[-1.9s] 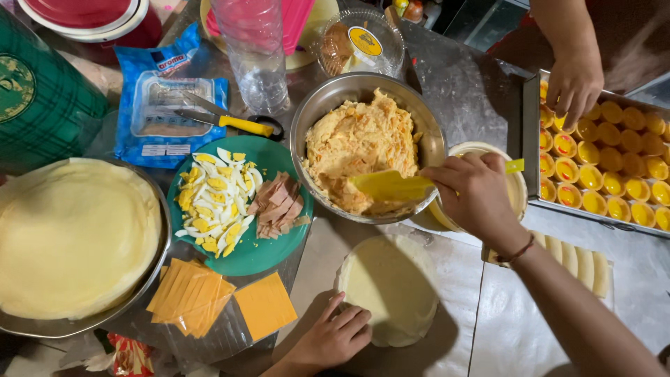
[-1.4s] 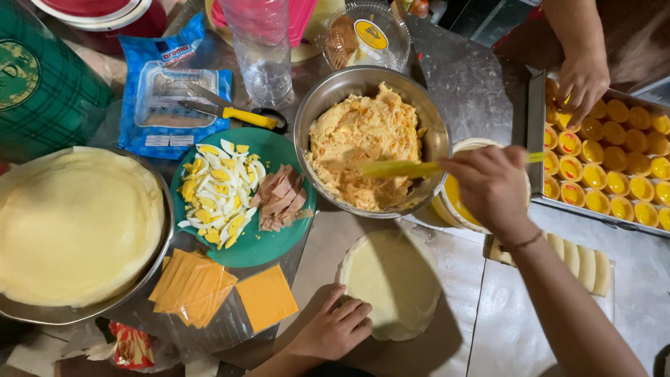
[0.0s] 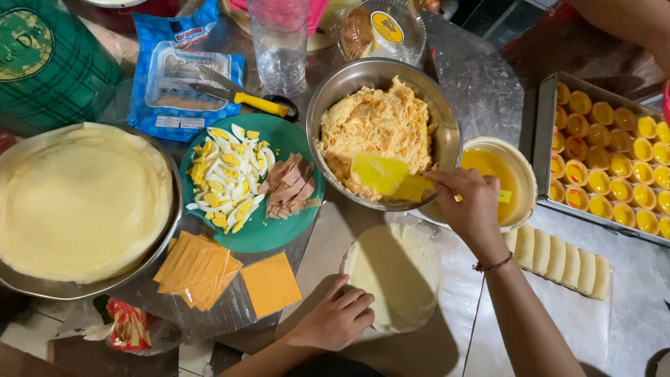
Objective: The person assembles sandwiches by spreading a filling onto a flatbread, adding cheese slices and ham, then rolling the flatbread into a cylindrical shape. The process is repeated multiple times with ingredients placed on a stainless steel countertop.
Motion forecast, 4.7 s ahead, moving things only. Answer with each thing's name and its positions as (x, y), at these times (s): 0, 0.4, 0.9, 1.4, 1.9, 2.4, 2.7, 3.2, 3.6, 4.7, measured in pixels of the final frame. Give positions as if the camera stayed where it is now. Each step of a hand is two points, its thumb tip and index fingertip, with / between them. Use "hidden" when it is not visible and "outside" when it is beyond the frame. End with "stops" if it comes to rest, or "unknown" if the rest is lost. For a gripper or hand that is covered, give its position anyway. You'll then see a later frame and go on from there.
yellow-green spatula: (414, 181) (416, 177) (409, 182) (408, 179) (400, 184) (390, 197) (409, 182) (398, 194) (412, 197) (405, 183)
right hand: (437, 185)/(425, 177) (440, 178)/(425, 171) (431, 186)/(417, 178) (429, 185)/(416, 176) (419, 192)/(405, 183) (418, 208)/(404, 198) (437, 191)/(416, 178) (416, 197)/(404, 190) (428, 209)/(423, 200) (420, 183)/(413, 183)

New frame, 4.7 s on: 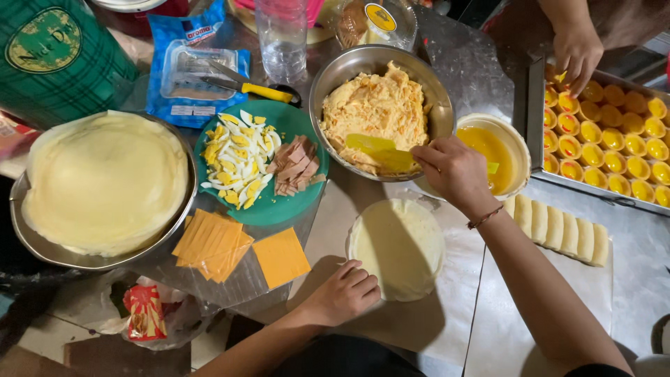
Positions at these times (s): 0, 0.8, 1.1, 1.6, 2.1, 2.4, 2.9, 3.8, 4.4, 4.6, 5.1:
yellow-green spatula: (406, 154) (415, 153) (410, 155) (405, 179) (439, 282) (442, 286) (435, 288) (443, 264) (427, 282) (422, 283) (426, 288)
right hand: (420, 152)/(414, 153) (428, 156)/(424, 152) (423, 156)/(417, 153) (420, 188)/(417, 180) (458, 291)/(449, 287) (465, 296)/(457, 293) (457, 291)/(447, 290) (464, 271)/(457, 269) (451, 286)/(438, 285) (446, 290)/(432, 287) (445, 297)/(440, 292)

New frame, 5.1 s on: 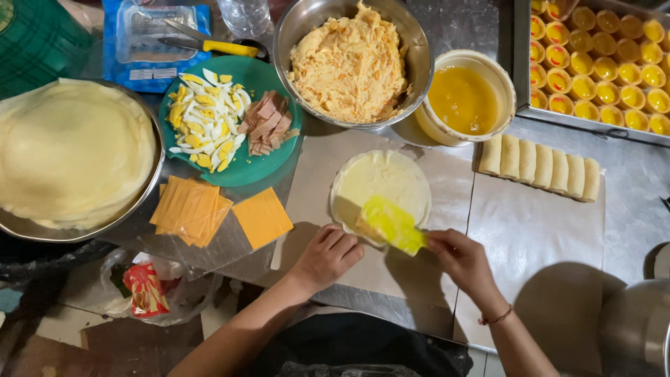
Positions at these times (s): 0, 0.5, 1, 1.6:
yellow-green spatula: (412, 238) (385, 101) stops
left hand: (359, 244)/(356, 250) (247, 252)/(237, 248) (252, 234)/(245, 229) (266, 215)/(265, 189)
right hand: (431, 243)/(426, 239) (374, 115)/(367, 96) (278, 194)/(275, 188) (288, 210)/(278, 206)

